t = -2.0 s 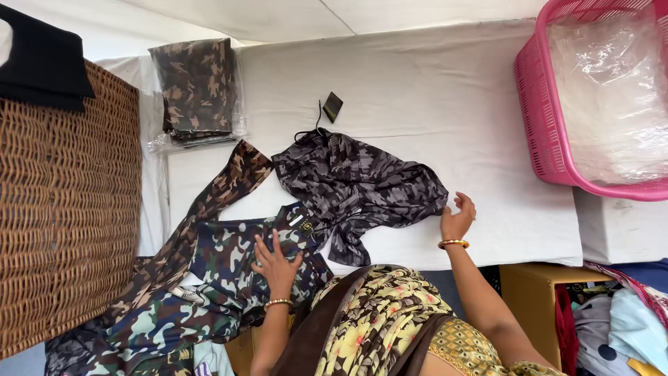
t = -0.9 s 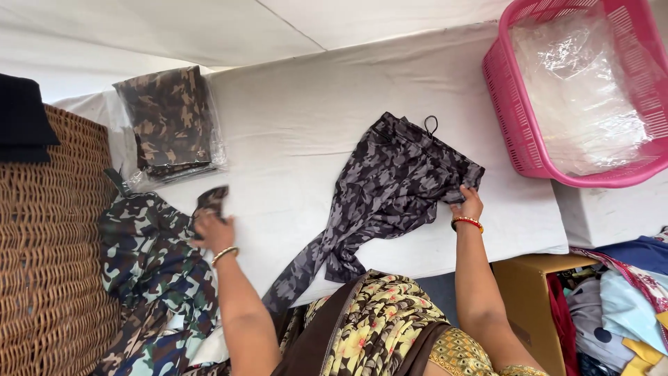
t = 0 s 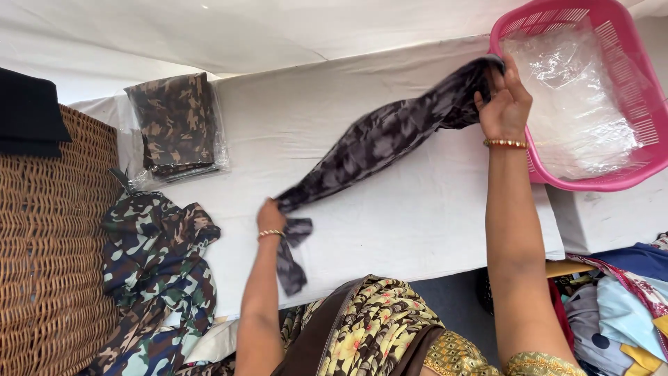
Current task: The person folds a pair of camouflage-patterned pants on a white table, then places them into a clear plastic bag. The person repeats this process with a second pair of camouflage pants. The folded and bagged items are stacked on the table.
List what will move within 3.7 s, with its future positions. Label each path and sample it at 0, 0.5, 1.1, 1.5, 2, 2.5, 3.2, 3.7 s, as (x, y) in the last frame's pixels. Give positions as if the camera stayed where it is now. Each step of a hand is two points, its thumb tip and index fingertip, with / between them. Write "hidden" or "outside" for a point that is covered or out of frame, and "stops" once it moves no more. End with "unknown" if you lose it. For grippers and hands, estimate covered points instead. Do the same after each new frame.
grey camouflage pants: (381, 138) (379, 100) (364, 194) (370, 187) (368, 192) (365, 188) (374, 179) (349, 170)
left hand: (279, 211)/(279, 203) (207, 159)/(214, 148) (296, 251)/(307, 224) (287, 239)/(295, 223) (291, 242)/(297, 229) (286, 248)/(295, 235) (273, 238)/(272, 233) (256, 158)/(254, 157)
right hand: (512, 74)/(511, 53) (537, 107)/(548, 86) (444, 230)/(434, 212) (457, 215)/(453, 211) (432, 176)/(446, 167) (443, 210)/(468, 194) (470, 189)/(467, 180) (446, 145)/(452, 140)

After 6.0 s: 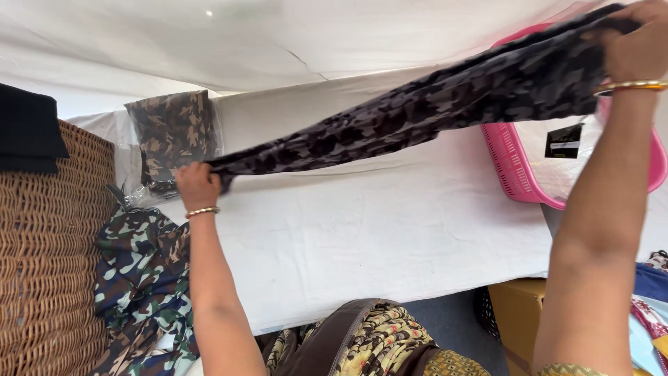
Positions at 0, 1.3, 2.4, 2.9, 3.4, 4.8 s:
grey camouflage pants: (428, 110) (345, 200) (337, 197) (345, 195) (347, 200) (400, 194)
left hand: (212, 173)/(210, 171) (217, 243)/(205, 253) (197, 231)/(175, 232) (206, 233)/(192, 237) (200, 233)/(186, 237) (326, 210)/(306, 198)
right hand: (590, 48)/(600, 33) (463, 193)/(478, 189) (393, 221)/(392, 208) (378, 219)/(374, 211) (388, 227)/(386, 223) (436, 195)/(450, 187)

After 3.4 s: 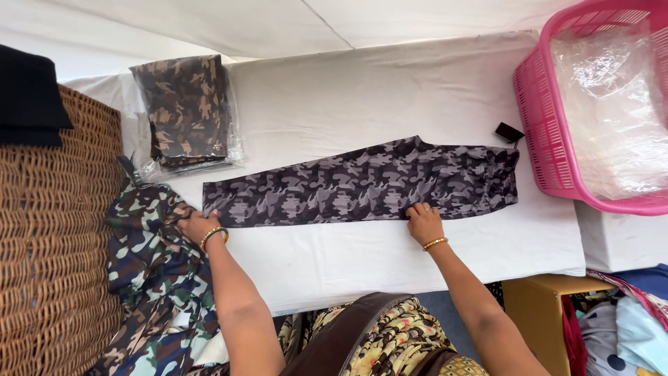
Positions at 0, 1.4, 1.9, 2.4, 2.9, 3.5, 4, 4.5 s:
grey camouflage pants: (371, 186) (427, 183) (414, 182) (385, 190) (393, 187) (387, 194) (389, 187) (376, 185)
left hand: (218, 211)/(203, 215) (348, 196)/(328, 182) (336, 201)/(323, 180) (315, 181)/(313, 166) (317, 177)/(308, 168) (308, 177)/(296, 163) (310, 188)/(297, 184) (293, 195)/(279, 194)
right hand: (412, 217)/(410, 214) (466, 187)/(483, 179) (412, 214)/(417, 198) (437, 201)/(436, 196) (322, 255)/(313, 231) (293, 267)/(289, 235) (342, 231)/(334, 224) (372, 217)/(367, 210)

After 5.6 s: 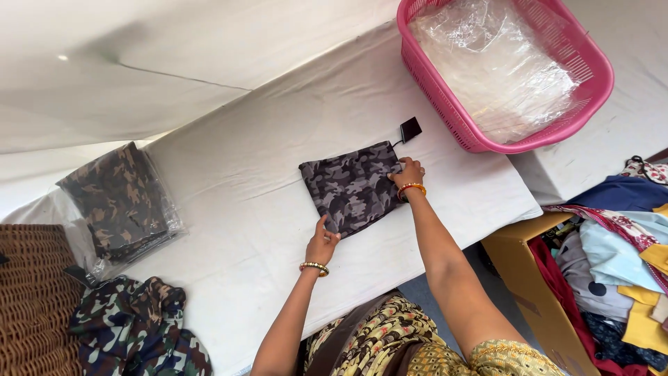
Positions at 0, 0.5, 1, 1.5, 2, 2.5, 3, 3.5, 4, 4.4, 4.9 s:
grey camouflage pants: (353, 188) (327, 195) (301, 213) (307, 218) stops
left hand: (342, 237)/(325, 215) (285, 227)/(291, 224) (253, 248)/(270, 238) (353, 234)/(349, 206) (349, 211)/(351, 201) (354, 195)/(346, 196) (344, 202)/(341, 187) (346, 203)/(339, 186) (345, 203)/(333, 184) (342, 205)/(329, 181) (340, 203)/(323, 177)
right hand: (388, 176)/(401, 160) (325, 179)/(327, 166) (369, 209)/(352, 208) (375, 228)/(380, 208) (381, 199)/(378, 192) (375, 197)/(381, 197) (375, 204)/(377, 190) (380, 192)/(385, 185) (350, 190)/(353, 176) (346, 186)/(344, 184) (350, 200)/(346, 193)

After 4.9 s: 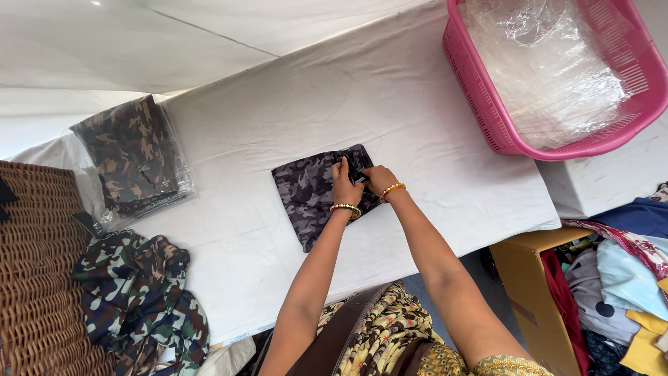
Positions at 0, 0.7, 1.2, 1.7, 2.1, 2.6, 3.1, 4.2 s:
grey camouflage pants: (319, 194) (321, 190) (323, 187) (325, 192) (328, 181) (321, 183) (327, 186) (322, 189)
left hand: (357, 184)/(343, 156) (353, 192)/(346, 168) (328, 218)/(317, 194) (306, 216)/(293, 207) (277, 171)/(267, 152) (313, 216)/(303, 214) (301, 174)/(293, 166) (310, 216)/(296, 216)
right hand: (366, 182)/(362, 175) (377, 161)/(377, 154) (360, 182)/(369, 156) (353, 184)/(356, 175) (359, 223)/(364, 215) (356, 190)/(361, 181) (336, 152)/(338, 139) (347, 197)/(357, 177)

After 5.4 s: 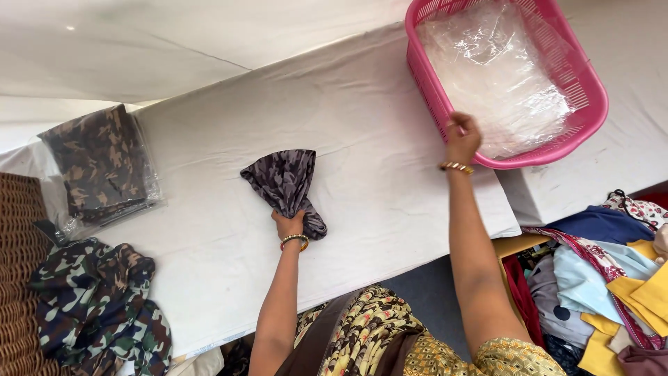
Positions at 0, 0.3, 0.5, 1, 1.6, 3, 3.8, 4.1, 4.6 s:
grey camouflage pants: (285, 188) (287, 188) (288, 191) (290, 191) (291, 195) (332, 182) (329, 189) (320, 176) (358, 178)
clear plastic bag: hidden hidden hidden (509, 84) (506, 79) (303, 156) stops
left hand: (304, 210)/(277, 208) (300, 212)/(285, 209) (301, 214)/(288, 210) (303, 214)/(286, 210) (292, 214)/(290, 212) (328, 199)/(305, 196) (328, 219)/(311, 202) (341, 218)/(330, 198) (343, 234)/(338, 212)
right hand: (445, 127)/(447, 117) (483, 114)/(493, 108) (478, 112)/(487, 104) (482, 139)/(497, 124) (486, 107)/(488, 107) (349, 185)/(357, 178) (346, 201)/(351, 191) (333, 196)/(340, 181) (377, 198)/(379, 178)

